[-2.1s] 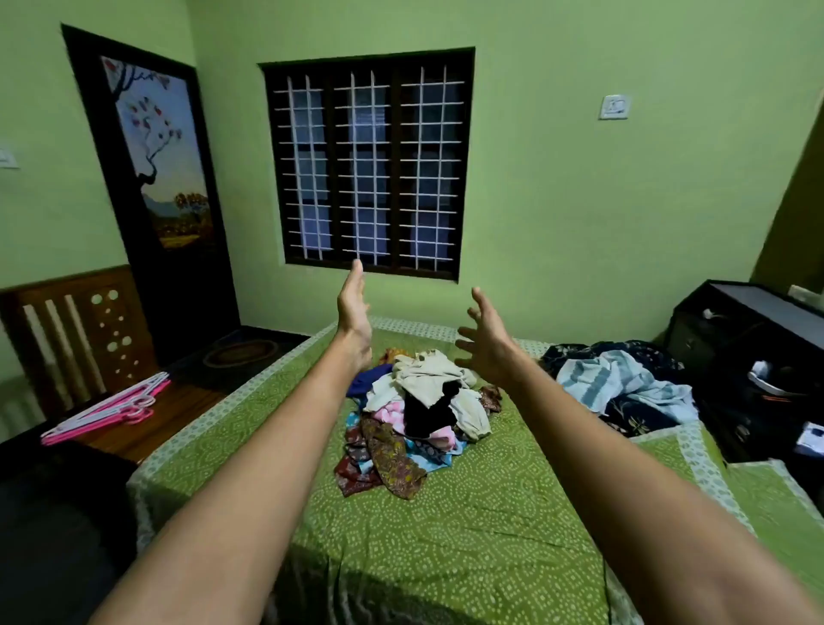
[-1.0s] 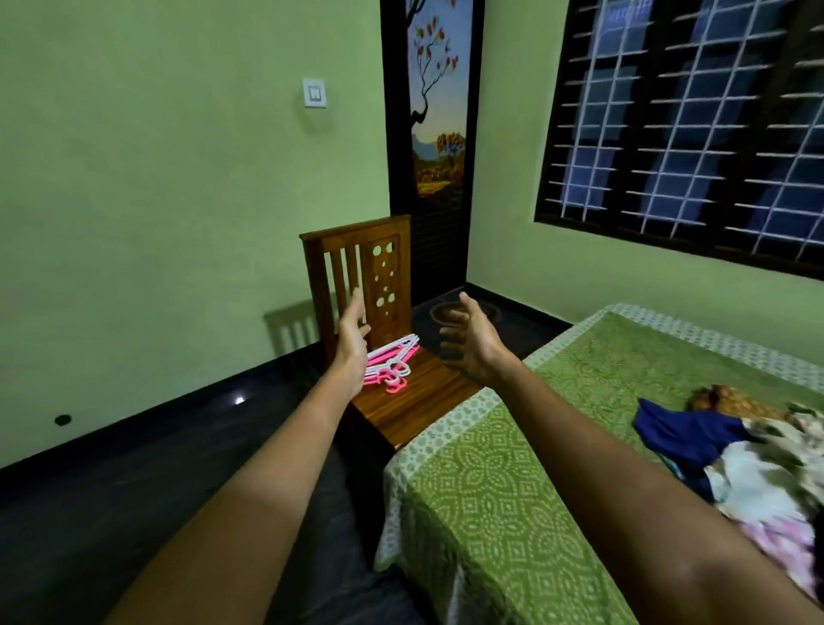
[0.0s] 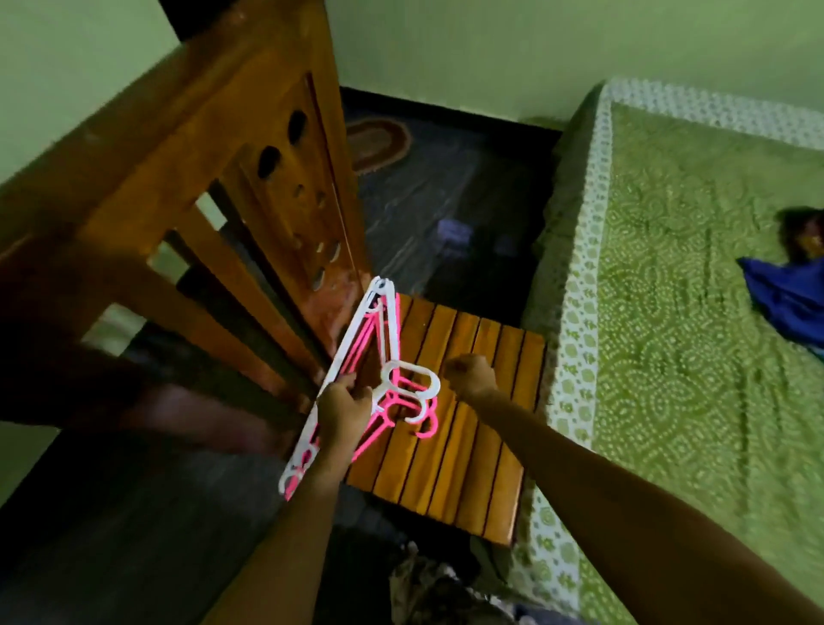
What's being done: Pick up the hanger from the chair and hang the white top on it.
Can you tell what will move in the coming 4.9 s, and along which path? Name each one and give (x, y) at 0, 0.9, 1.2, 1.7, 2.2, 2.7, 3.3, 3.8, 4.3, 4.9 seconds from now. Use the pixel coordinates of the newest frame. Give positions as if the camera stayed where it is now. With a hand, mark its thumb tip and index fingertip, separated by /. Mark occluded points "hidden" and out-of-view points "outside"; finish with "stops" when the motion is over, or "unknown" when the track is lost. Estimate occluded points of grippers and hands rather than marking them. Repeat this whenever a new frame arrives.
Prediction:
white plastic hanger: (367, 376) (368, 376) (372, 340) (820, 376) outside outside outside outside outside outside
left hand: (366, 388)/(357, 380) (362, 402)/(362, 403) (366, 362)/(367, 356) (773, 375)/(730, 367) outside outside outside outside outside outside
right hand: (451, 373)/(443, 378) (433, 371)/(437, 369) (455, 315)/(445, 320) outside outside outside outside outside outside outside

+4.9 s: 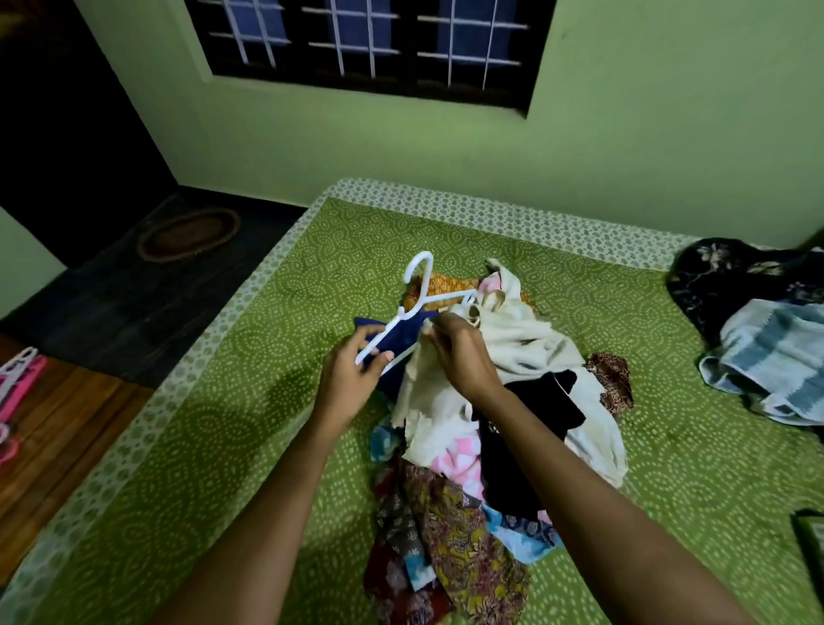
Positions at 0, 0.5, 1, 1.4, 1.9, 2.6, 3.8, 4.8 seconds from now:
white plastic hanger: (402, 325) (309, 264) (192, 252) (195, 289) (236, 315) (268, 309) (322, 273) (390, 229)
white ribbed top: (470, 361) (320, 384) (229, 449) (316, 411) (444, 397) (427, 406) (485, 410) (461, 447)
left hand: (390, 353)/(385, 334) (246, 303)/(263, 290) (115, 301)/(145, 286) (151, 346)/(149, 329) (180, 334)/(169, 323) (216, 337)/(205, 322) (252, 287)/(245, 264) (324, 400)/(322, 382)
right hand: (426, 325)/(431, 340) (283, 311)/(290, 353) (354, 390)/(360, 376) (392, 314)/(381, 314) (510, 266)/(514, 267) (417, 254)/(415, 243) (379, 227)/(413, 234) (468, 237)/(438, 165)

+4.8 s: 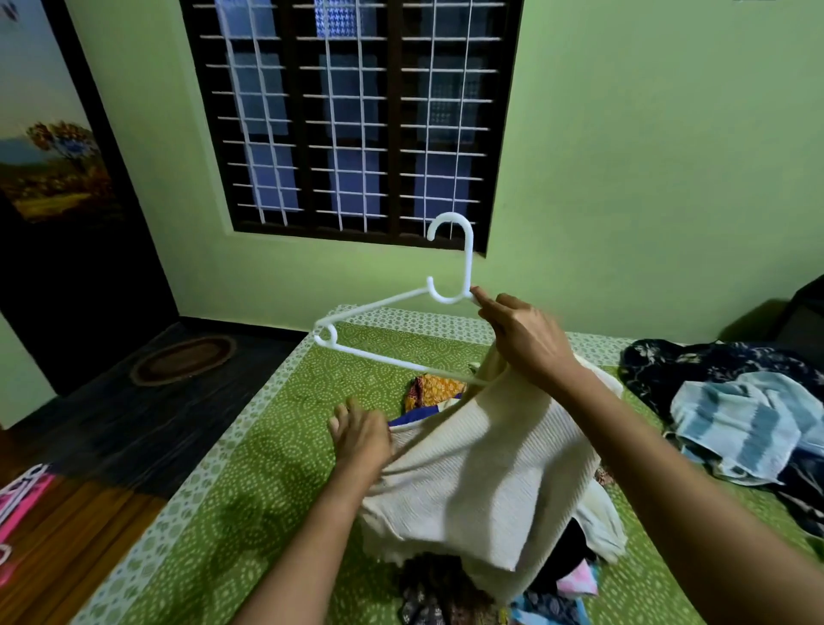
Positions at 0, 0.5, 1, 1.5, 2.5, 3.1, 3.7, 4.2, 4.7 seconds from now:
white plastic hanger: (444, 312) (459, 347) (434, 350) (461, 345) (479, 346) (470, 341) (460, 350) (478, 343) (486, 346)
white ribbed top: (489, 477) (473, 457) (469, 457) (471, 463) (472, 472) (441, 469) (449, 482) (464, 489) (465, 472)
left hand: (389, 440)/(384, 429) (318, 415)/(317, 414) (368, 342)/(389, 329) (438, 339)/(425, 349) (472, 339)/(450, 335) (439, 327)/(435, 320) (423, 332)/(425, 314) (402, 359)/(387, 342) (356, 330)/(363, 325)
right hand: (488, 313)/(469, 279) (507, 344)/(488, 315) (478, 344)/(460, 323) (492, 331)/(484, 319) (485, 340)/(473, 328) (525, 339)/(536, 333) (471, 342)/(473, 334) (510, 304)/(499, 322) (512, 320)/(513, 345)

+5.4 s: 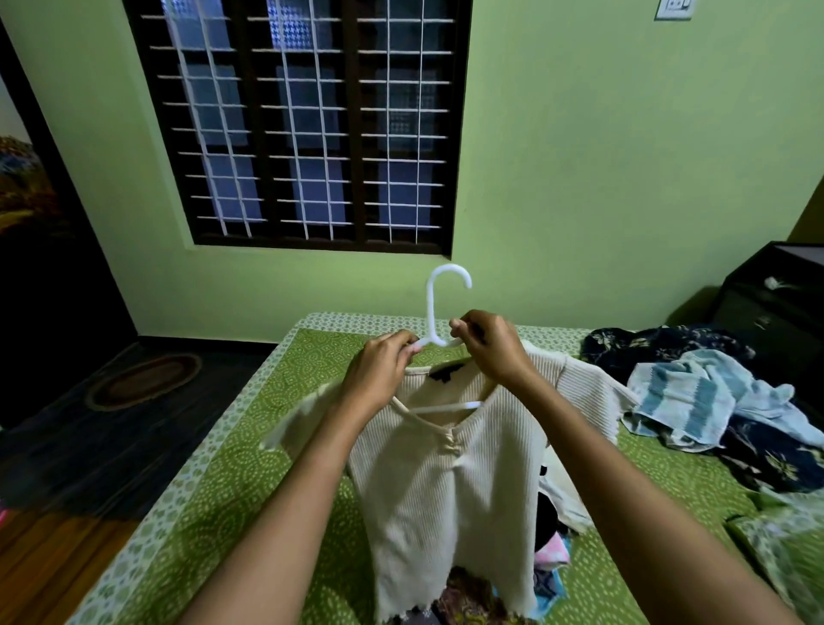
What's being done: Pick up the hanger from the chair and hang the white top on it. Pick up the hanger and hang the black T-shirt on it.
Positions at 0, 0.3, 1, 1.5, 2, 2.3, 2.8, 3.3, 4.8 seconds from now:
white plastic hanger: (438, 350) (444, 348) (486, 484) outside hidden hidden outside outside outside
white ribbed top: (451, 477) (442, 474) outside hidden hidden hidden outside outside outside
left hand: (415, 344)/(415, 342) (408, 337)/(407, 339) (423, 449)/(419, 441) outside outside unknown
right hand: (450, 319)/(455, 332) (486, 347)/(487, 336) (525, 436)/(510, 418) outside outside unknown

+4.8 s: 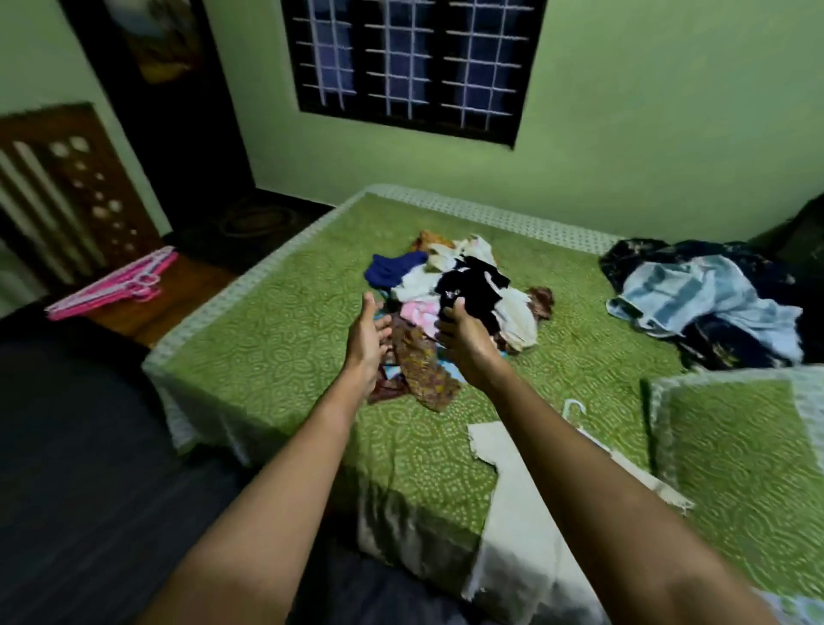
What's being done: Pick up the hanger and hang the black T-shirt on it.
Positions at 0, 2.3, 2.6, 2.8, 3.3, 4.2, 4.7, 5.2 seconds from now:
white plastic hanger: (118, 277) (118, 277) (127, 271) (116, 258) (141, 202) (258, 207) (365, 213) (405, 218)
right hand: (456, 302)/(438, 314) (152, 273)/(171, 281) (151, 271)/(158, 277) (138, 251)/(137, 252) (162, 206)/(179, 200) (298, 215)/(310, 213) (397, 214)/(405, 212) (445, 232)/(442, 239)

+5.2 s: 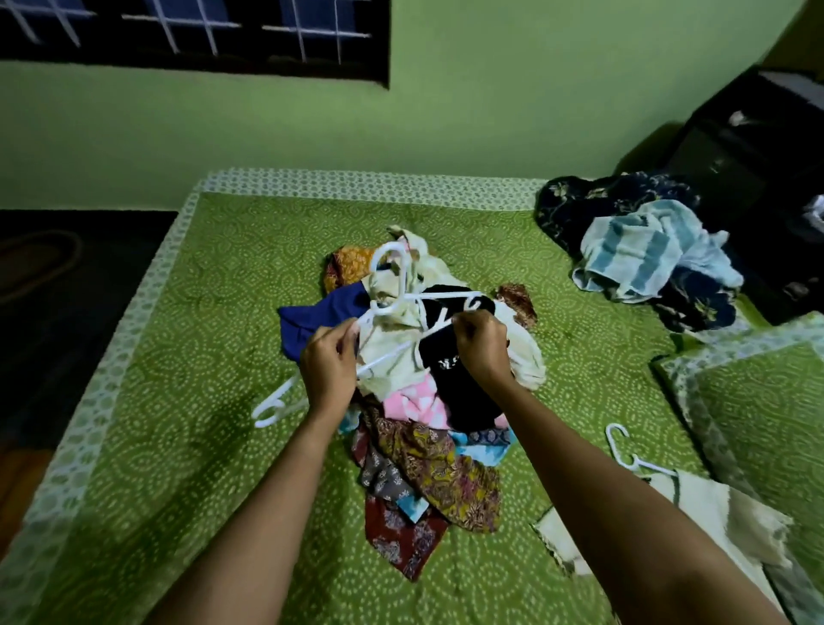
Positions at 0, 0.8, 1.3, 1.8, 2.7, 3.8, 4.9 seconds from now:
white plastic hanger: (386, 325) (363, 325) (372, 322) (373, 320) (380, 293) (372, 241) (438, 243)
black T-shirt with white trim: (457, 361) (470, 339) (472, 339) (476, 342) (477, 353) (525, 362) (463, 372)
left hand: (351, 326)/(350, 319) (344, 334)/(339, 332) (354, 328)/(347, 325) (355, 326)/(348, 324) (343, 300)/(342, 300) (435, 286)/(418, 279) (283, 380)/(282, 369)
right hand: (462, 324)/(459, 335) (437, 344)/(430, 324) (436, 324)/(446, 335) (465, 322)/(452, 307) (439, 268)/(428, 265) (428, 197)/(412, 176) (496, 214)/(479, 194)

